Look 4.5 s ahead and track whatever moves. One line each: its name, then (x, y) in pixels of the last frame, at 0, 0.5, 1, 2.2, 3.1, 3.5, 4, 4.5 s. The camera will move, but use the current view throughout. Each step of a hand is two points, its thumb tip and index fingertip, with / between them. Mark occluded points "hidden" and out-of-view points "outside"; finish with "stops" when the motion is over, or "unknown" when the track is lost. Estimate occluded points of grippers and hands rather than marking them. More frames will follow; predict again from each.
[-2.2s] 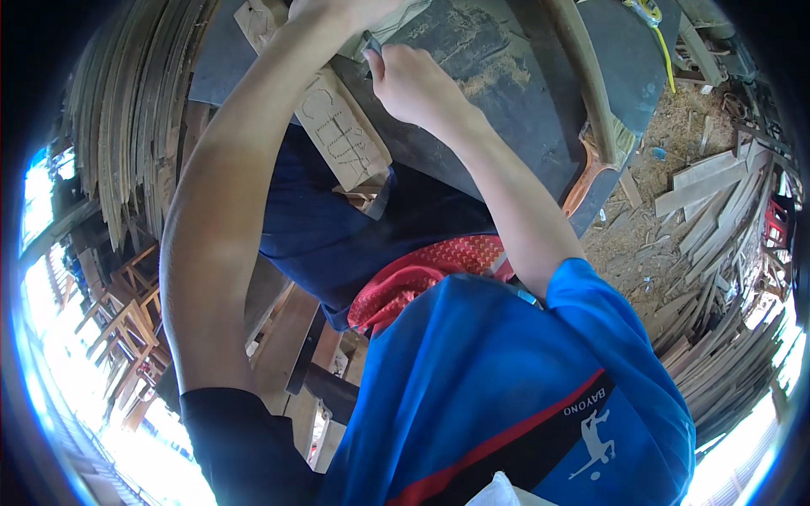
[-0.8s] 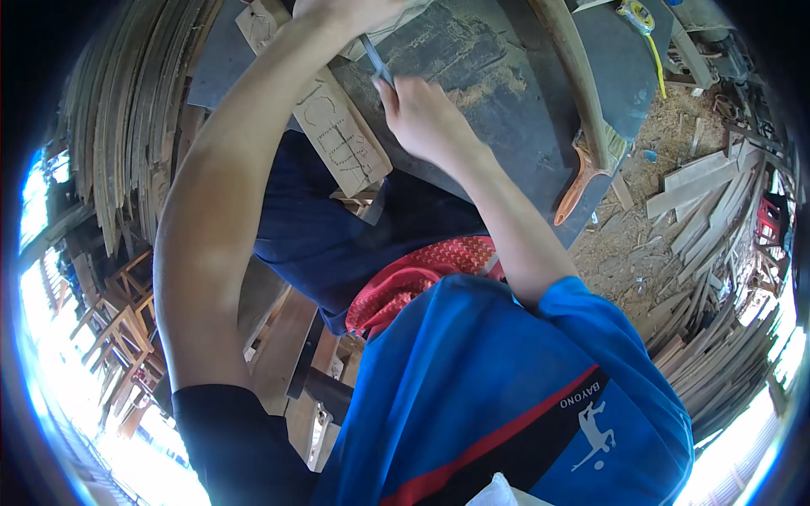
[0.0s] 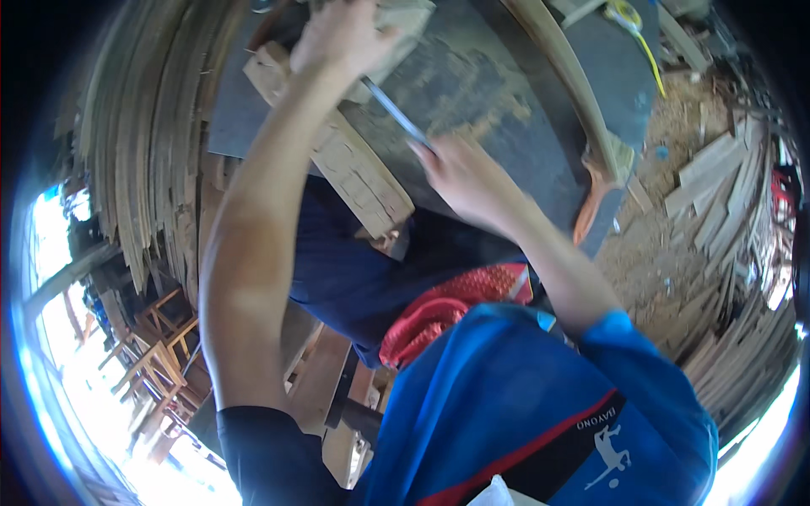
hand saw with black handle: (390, 108) (396, 109) (382, 106) (338, 38) (346, 10) (394, 93) (392, 82) (382, 92)
angular wooden block: (390, 38) (394, 37) (375, 65) (413, 14) (411, 15) (409, 16) (378, 17) (370, 28)
left hand: (388, 25)/(372, 1) (395, 25)/outside (386, 30)/(368, 5) (399, 23)/(398, 4) (407, 24)/(394, 4) (407, 26)/(390, 2) (383, 24)/(360, 5) (372, 37)/(349, 20)
right hand: (416, 133)/(418, 136) (420, 140)/(433, 156) (401, 136)/(423, 149) (399, 90)/(406, 110) (389, 119)/(407, 99) (398, 117)/(418, 109) (401, 102)/(419, 103) (386, 107)/(416, 110)

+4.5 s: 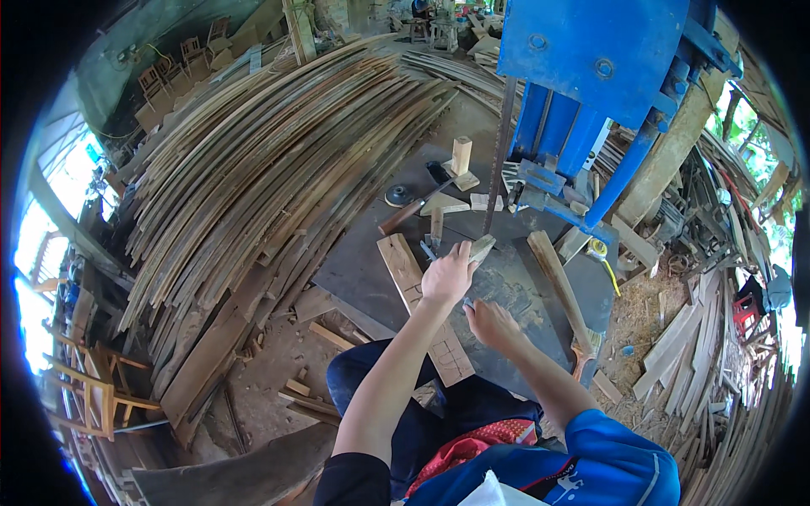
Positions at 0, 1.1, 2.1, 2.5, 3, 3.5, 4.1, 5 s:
hand saw with black handle: (463, 299) (446, 257) (473, 307) (480, 310) (465, 303) (487, 316) (467, 309) (479, 318)
angular wooden block: (475, 257) (494, 260) (496, 262) (496, 258) (489, 255) (499, 265) (488, 260) (493, 261)
left hand: (475, 263)/(464, 248) (487, 260)/(484, 244) (483, 267)/(491, 248) (487, 266)/(491, 252) (482, 265)/(483, 248) (490, 271)/(492, 255) (482, 268)/(484, 249) (486, 267)/(492, 248)
right hand: (466, 308)/(478, 315) (467, 303)/(476, 315) (479, 322)/(484, 332) (487, 323)/(493, 337) (467, 311)/(473, 323) (493, 336)/(498, 344) (471, 321)/(479, 334) (488, 336)/(496, 344)

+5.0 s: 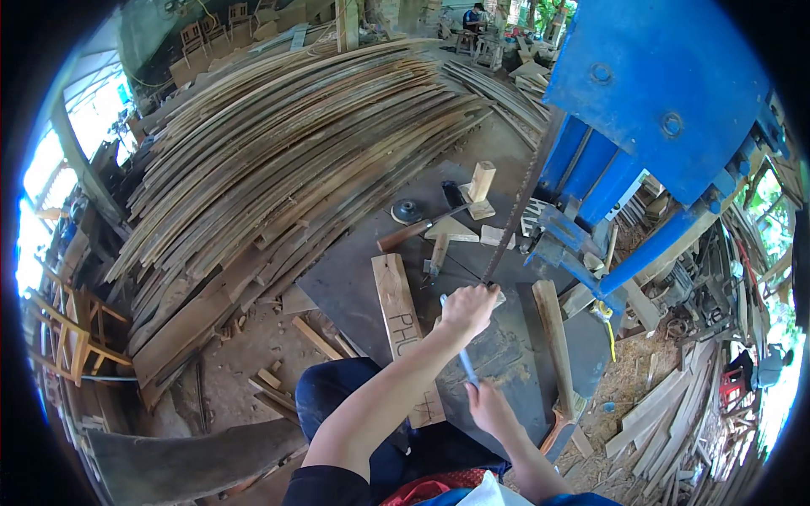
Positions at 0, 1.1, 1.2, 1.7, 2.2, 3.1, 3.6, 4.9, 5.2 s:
hand saw with black handle: (464, 359) (452, 345) (447, 330) (456, 345) (441, 303) (413, 329) (398, 346) (506, 358) (544, 363)
angular wooden block: (491, 304) (476, 307) (475, 306) (501, 317) (473, 320) (447, 346) (417, 374) (427, 361) (462, 387)
left hand: (483, 309)/(493, 289) (484, 301)/(485, 278) (482, 299)/(485, 277) (503, 320)/(503, 297) (458, 335)/(449, 314) (408, 374)/(417, 353) (389, 390)/(370, 361) (377, 367)/(387, 357) (395, 386)/(411, 377)
right hand: (469, 381)/(476, 389) (451, 369)/(451, 385) (445, 351)/(445, 365) (451, 348)/(457, 365) (450, 350)/(452, 363) (440, 375)/(445, 381) (420, 397)/(422, 397) (492, 406)/(500, 411) (514, 407)/(523, 421)

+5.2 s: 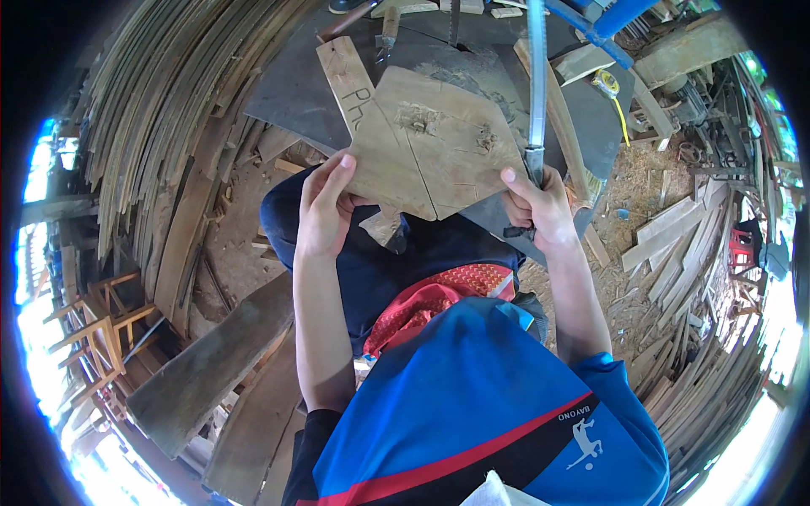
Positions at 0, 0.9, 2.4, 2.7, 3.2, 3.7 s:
hand saw with black handle: (538, 108) (580, 103) (416, 50) (423, 49) (454, 69) (421, 49)
angular wooden block: (433, 143) (496, 182) (445, 132) stops
left hand: (346, 158)/(370, 146) (269, 165)/(317, 128) (329, 182)/(410, 132) (302, 178)/(381, 122) (508, 281)/(510, 254) (463, 205)/(517, 218)
right hand: (509, 165)/(524, 188) (542, 166)/(563, 189) (441, 99)/(468, 107) (438, 101)/(470, 108) (446, 87)/(479, 102) (443, 88)/(473, 95)

